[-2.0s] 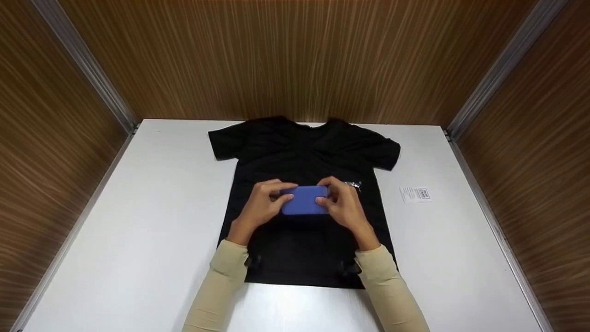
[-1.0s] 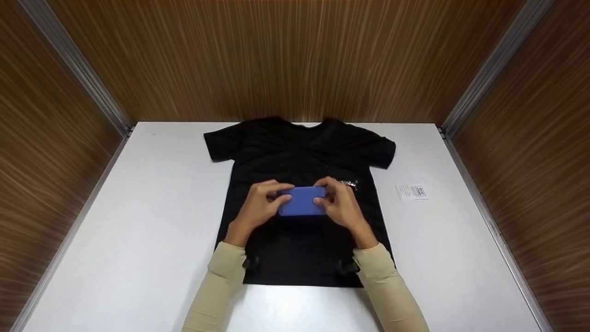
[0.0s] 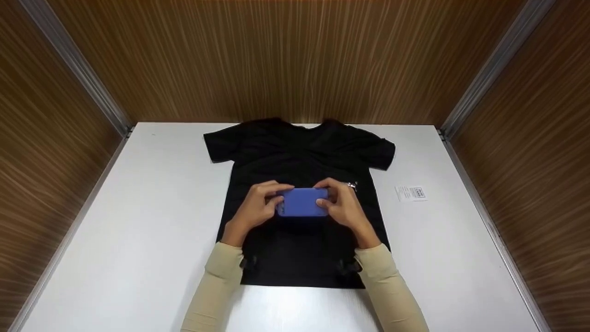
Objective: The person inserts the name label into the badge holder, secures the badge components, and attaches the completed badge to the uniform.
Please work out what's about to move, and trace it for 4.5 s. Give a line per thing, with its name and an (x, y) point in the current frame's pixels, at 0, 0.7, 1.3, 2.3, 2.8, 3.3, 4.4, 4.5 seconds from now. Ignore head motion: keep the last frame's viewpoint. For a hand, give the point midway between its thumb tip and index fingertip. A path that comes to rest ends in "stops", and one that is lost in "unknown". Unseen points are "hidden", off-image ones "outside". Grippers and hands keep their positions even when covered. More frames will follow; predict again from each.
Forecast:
blue badge holder back cover: (305, 202) (306, 202) (308, 203) (310, 200) (312, 199) (314, 199) (320, 198) (322, 198)
right hand: (321, 193) (321, 194) (322, 193) (324, 191) (327, 190) (329, 191) (335, 190) (336, 190)

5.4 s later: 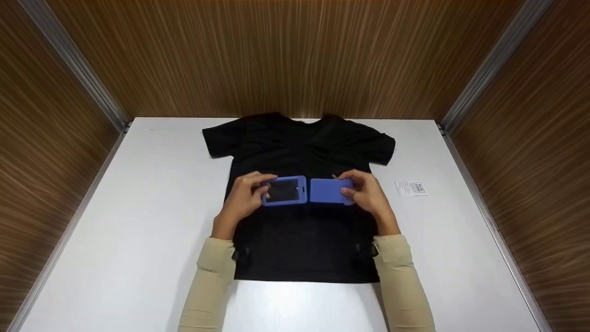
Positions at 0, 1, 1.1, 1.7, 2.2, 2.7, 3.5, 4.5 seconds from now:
blue badge holder back cover: (332, 191) (336, 197) (336, 198) (336, 200) stops
right hand: (346, 184) (348, 191) (348, 191) (349, 193) (349, 195) (350, 196) (348, 192) (345, 188)

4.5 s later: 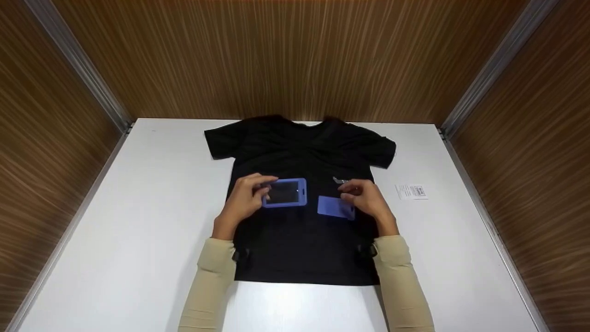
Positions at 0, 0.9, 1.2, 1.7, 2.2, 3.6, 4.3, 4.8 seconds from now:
right hand: (346, 191) (358, 186) (368, 183) (392, 181) (406, 181) (413, 188) stops

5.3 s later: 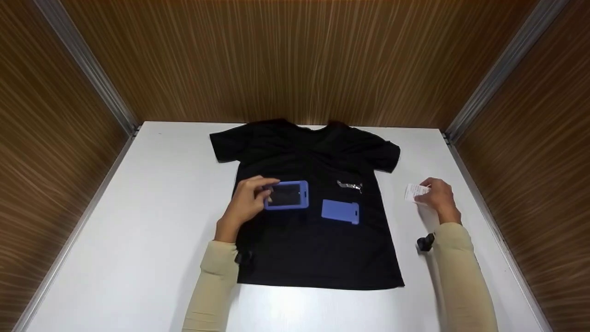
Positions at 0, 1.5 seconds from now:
white printed name label: (419, 193) (394, 176)
right hand: (424, 191) (395, 173)

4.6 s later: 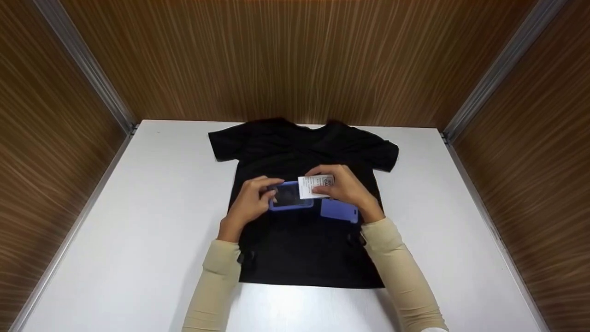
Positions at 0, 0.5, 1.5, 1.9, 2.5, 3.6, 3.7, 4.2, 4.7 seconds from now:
blue badge holder frame with clear window: (290, 196) (292, 195) (293, 196) (293, 196) (292, 195) (299, 199) (299, 200) (301, 202) (303, 202)
white printed name label: (316, 186) (306, 191) (294, 196) (292, 196) (291, 194) (297, 199) stops
left hand: (284, 185) (285, 185) (286, 186) (285, 186) (283, 185) (291, 190) (291, 190) (294, 191) (296, 192)
right hand: (314, 182) (305, 187) (294, 192) (292, 192) (300, 185) (319, 190) (319, 191) stops

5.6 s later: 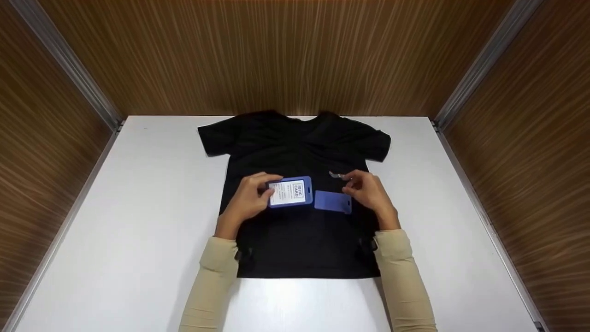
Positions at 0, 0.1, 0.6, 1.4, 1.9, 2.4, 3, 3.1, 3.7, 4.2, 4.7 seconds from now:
blue badge holder back cover: (333, 201) (333, 201) (333, 201) (335, 200) (339, 189) (331, 185) (327, 188) (327, 189) (327, 189) (324, 190) (318, 192)
right hand: (349, 183) (350, 185) (348, 197) (348, 196) (351, 179) (344, 176) (338, 179) (338, 179) (339, 180) (337, 180) (330, 183)

